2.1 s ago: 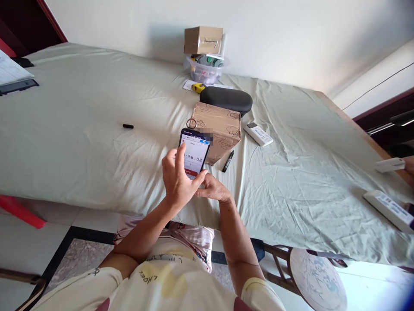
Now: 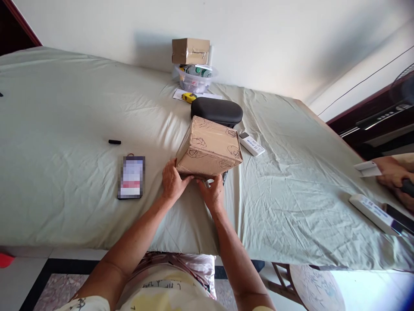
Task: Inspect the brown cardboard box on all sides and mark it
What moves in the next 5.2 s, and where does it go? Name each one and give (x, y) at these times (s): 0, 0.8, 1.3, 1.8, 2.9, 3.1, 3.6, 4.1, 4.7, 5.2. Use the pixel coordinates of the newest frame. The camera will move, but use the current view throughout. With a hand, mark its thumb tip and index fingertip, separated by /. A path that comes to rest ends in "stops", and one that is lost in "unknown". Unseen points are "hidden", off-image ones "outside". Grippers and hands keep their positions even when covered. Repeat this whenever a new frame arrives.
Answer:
right hand: (199, 180)/(208, 174) (200, 176)/(220, 163) (200, 176)/(219, 162) (201, 176)/(216, 162) (204, 177)/(212, 162) (205, 177)/(213, 162) (205, 177)/(213, 163) (205, 178)/(213, 164) stops

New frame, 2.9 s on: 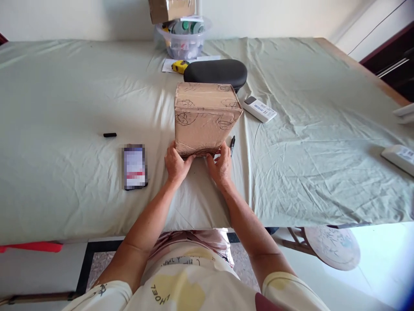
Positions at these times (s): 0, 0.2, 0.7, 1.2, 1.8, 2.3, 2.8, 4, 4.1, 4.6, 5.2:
brown cardboard box with scribbled corners: (205, 120) (205, 121) (204, 122) (205, 123) (205, 123) (205, 122) (206, 121) (199, 123) (198, 124) (203, 136) (205, 137)
left hand: (190, 155)/(175, 141) (190, 155)/(176, 141) (191, 155)/(176, 141) (191, 155)/(176, 142) (191, 154)/(177, 142) (192, 153)/(177, 142) (195, 152)/(179, 141) (176, 147)/(162, 130) (176, 148)/(165, 131) (176, 149)/(175, 133) (183, 151)/(181, 142)
right hand: (209, 156)/(216, 138) (210, 156)/(216, 138) (210, 156)/(217, 139) (210, 157)/(216, 140) (213, 154)/(216, 143) (213, 154)/(216, 143) (208, 155)/(219, 139) (194, 159)/(198, 158) (195, 159)/(198, 160) (232, 145)/(236, 139) (186, 162)/(185, 145)

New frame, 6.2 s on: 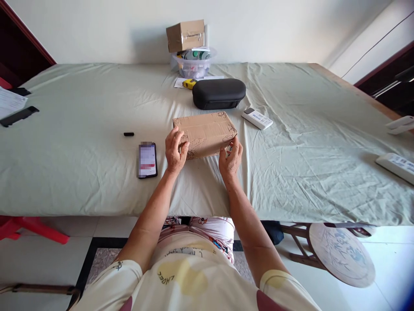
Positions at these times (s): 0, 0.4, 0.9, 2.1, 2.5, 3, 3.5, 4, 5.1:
brown cardboard box with scribbled corners: (204, 135) (200, 133) (203, 126) (200, 128) (198, 128) (194, 129) (201, 121) (202, 122) (193, 124)
left hand: (187, 143)/(182, 132) (183, 142)/(177, 132) (176, 140)/(170, 133) (178, 151)/(179, 141) (178, 150)/(178, 142) (176, 138)/(166, 126) (212, 138)/(201, 123) (208, 137)/(200, 127) (187, 145)/(179, 131)
right hand: (222, 149)/(234, 133) (219, 151)/(223, 139) (225, 146)/(237, 133) (212, 151)/(213, 141) (209, 155)/(212, 147) (205, 156)/(208, 153) (204, 156)/(204, 153) (195, 159)/(196, 142) (208, 148)/(219, 129)

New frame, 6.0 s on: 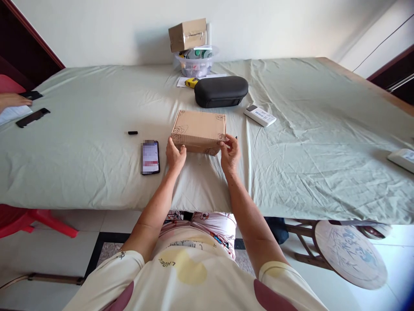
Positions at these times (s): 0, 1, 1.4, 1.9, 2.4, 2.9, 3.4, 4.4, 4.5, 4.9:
left hand: (184, 143)/(171, 135) (184, 141)/(174, 131) (182, 140)/(167, 128) (188, 141)/(175, 131) (189, 144)/(186, 136) (192, 147)/(197, 133) (192, 147)/(195, 132) (188, 146)/(179, 130) (186, 145)/(172, 130) (187, 151)/(176, 140)
right hand: (222, 141)/(224, 135) (215, 147)/(222, 133) (217, 145)/(222, 135) (226, 141)/(228, 142) (230, 144)/(229, 139) (215, 149)/(214, 132) (218, 146)/(222, 130) (221, 147)/(232, 131) (220, 147)/(230, 132) (216, 151)/(229, 133)

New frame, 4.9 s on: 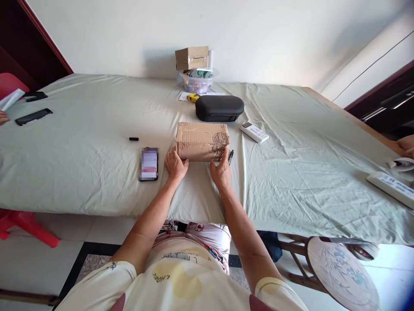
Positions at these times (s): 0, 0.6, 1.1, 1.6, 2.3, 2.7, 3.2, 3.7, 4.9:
left hand: (185, 160)/(175, 149) (197, 160)/(176, 142) (200, 159)/(176, 141) (188, 151)/(173, 143) (180, 153)/(175, 147) (180, 155)/(175, 149) (183, 159)/(174, 149) (188, 155)/(175, 148) (194, 159)/(174, 142)
right hand: (213, 162)/(226, 146) (205, 159)/(228, 145) (205, 159)/(227, 145) (223, 155)/(228, 149) (224, 156)/(222, 155) (222, 159)/(220, 158) (217, 163)/(218, 158) (213, 160)/(220, 155) (206, 159)/(226, 148)

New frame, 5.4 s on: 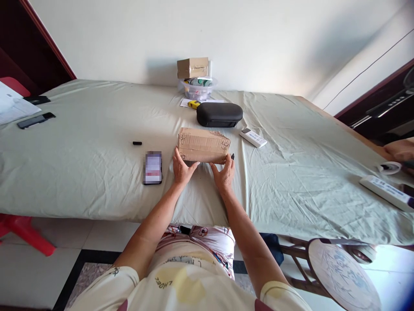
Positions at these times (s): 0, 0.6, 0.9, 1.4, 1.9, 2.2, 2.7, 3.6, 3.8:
black marker pen: (233, 157) (233, 157) (233, 157) (233, 157) (233, 157) (233, 157) (238, 160) (239, 165) (239, 165)
left hand: (197, 161)/(174, 146) (196, 161)/(174, 146) (196, 160)/(174, 145) (187, 154)/(180, 149) (182, 154)/(179, 151) (181, 154)/(180, 152) (181, 154)/(180, 153) (193, 163)/(175, 146) (197, 165)/(177, 147)
right hand: (210, 162)/(225, 151) (212, 163)/(225, 151) (214, 162)/(224, 151) (233, 160)/(231, 155) (224, 161)/(224, 156) (222, 164)/(221, 157) (226, 165)/(225, 160) (209, 164)/(226, 152) (207, 162)/(229, 152)

